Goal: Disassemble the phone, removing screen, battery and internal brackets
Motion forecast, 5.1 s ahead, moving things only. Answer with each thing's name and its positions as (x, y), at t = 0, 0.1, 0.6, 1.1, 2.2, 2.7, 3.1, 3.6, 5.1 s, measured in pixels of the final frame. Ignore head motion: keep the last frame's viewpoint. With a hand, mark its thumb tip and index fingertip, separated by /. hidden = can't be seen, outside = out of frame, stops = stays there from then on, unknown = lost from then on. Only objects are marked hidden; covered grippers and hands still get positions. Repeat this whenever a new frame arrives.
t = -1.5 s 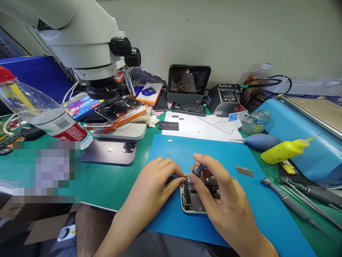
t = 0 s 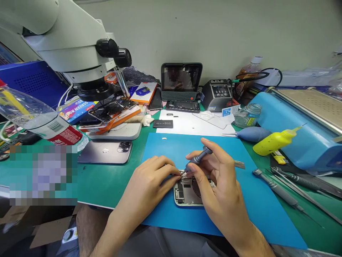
gray precision screwdriver: (196, 159) (197, 159) (236, 172) (212, 185) (228, 180) (230, 193) (247, 179) (221, 174) (207, 165)
left hand: (177, 174)/(180, 177) (176, 174)/(180, 177) (171, 164)/(175, 171) (174, 156)/(178, 164) (173, 132)/(176, 135) (195, 165)/(197, 168) (182, 167)/(184, 172) (186, 181)/(185, 187) (185, 181)/(186, 188)
right hand: (193, 165)/(201, 139) (194, 165)/(202, 139) (221, 169)/(230, 144) (199, 170)/(194, 168) (207, 165)/(203, 163) (202, 171)/(201, 170) (223, 169)/(232, 143) (223, 162)/(230, 141) (202, 164)/(211, 141)

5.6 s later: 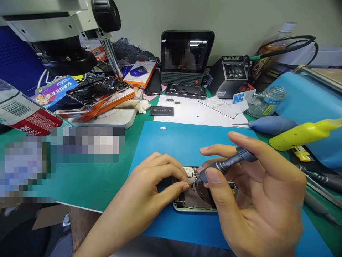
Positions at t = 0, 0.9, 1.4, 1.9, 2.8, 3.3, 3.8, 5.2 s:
gray precision screwdriver: (223, 166) (229, 165) (228, 166) (226, 165) (224, 165) (225, 166) hidden (232, 163)
right hand: (208, 168)/(228, 136) (206, 165)/(232, 135) (205, 167)/(229, 139) (213, 176)/(236, 138) (218, 173)/(233, 135) (214, 173)/(233, 132) unknown

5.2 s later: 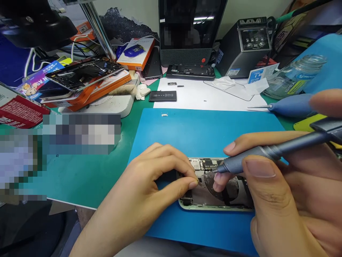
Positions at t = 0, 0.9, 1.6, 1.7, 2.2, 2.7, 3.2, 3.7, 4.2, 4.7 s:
gray precision screwdriver: (267, 153) (327, 145) (300, 147) (326, 147) (328, 145) (326, 146) (324, 146) (329, 147) (331, 145) (328, 147)
tiny metal bracket: hidden (171, 141) (172, 141) (172, 141) (172, 141) (172, 141) (175, 120) (180, 112) (178, 115) (178, 115)
left hand: (194, 176)/(197, 186) (162, 139)/(167, 143) (200, 159)/(205, 167) (188, 142)/(192, 148) (179, 110)/(182, 113) (175, 123)/(175, 123) (174, 121)/(172, 123) (176, 109)/(175, 111) (164, 143)/(162, 146) (186, 115)/(185, 118)

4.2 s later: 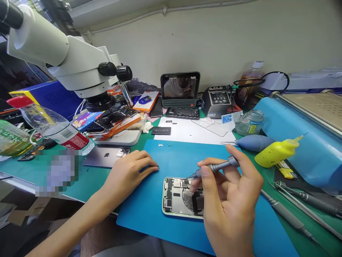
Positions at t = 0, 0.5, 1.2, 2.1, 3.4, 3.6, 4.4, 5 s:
gray precision screwdriver: (215, 168) (215, 169) (195, 166) (182, 165) (198, 167) (211, 180) (203, 243) (200, 243)
left hand: (156, 166)/(156, 169) (173, 146)/(173, 148) (168, 163)/(162, 173) (166, 172)/(164, 176) (172, 181)/(170, 182) (173, 182)/(169, 183) (175, 185)/(170, 188) (174, 184)/(169, 188)
right hand: (204, 169)/(224, 147) (206, 168)/(225, 147) (188, 169)/(197, 145) (180, 168)/(180, 148) (191, 166)/(204, 146) (203, 158)/(208, 148) (179, 210)/(181, 193) (179, 208)/(179, 190)

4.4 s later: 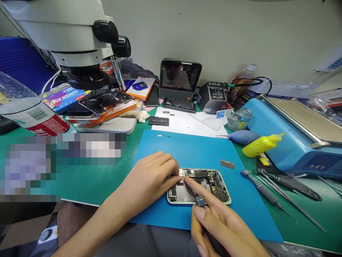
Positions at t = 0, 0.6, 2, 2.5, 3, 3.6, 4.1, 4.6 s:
gray precision screwdriver: (209, 225) (208, 226) hidden (215, 224) (241, 209) (269, 192) (266, 188) (262, 188)
left hand: (179, 175)/(174, 178) (179, 175)/(174, 178) (177, 175)/(173, 180) (178, 176)/(174, 179) (179, 173)/(175, 179) (170, 157)/(170, 162) (168, 158)/(171, 163) (169, 155)/(169, 164)

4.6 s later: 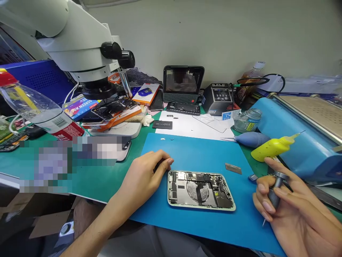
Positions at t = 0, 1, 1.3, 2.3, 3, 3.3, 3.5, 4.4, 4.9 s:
gray precision screwdriver: (274, 196) (266, 196) (268, 197) (275, 186) (275, 186) (275, 186) (275, 186) hidden hidden
long metal tweezers: (310, 209) (310, 209) (310, 209) (310, 209) hidden hidden hidden (220, 136) (193, 144)
left hand: (169, 158)/(170, 167) (180, 139)/(181, 141) (178, 138)/(181, 141) (173, 181)/(173, 170) (173, 201)/(176, 180) (171, 201)/(183, 181) (173, 202)/(183, 182) (176, 176)/(174, 175) (179, 181)/(174, 177)
right hand: (265, 185)/(263, 157) (279, 188)/(261, 162) (279, 187)/(264, 163) (297, 184)/(290, 158) unknown

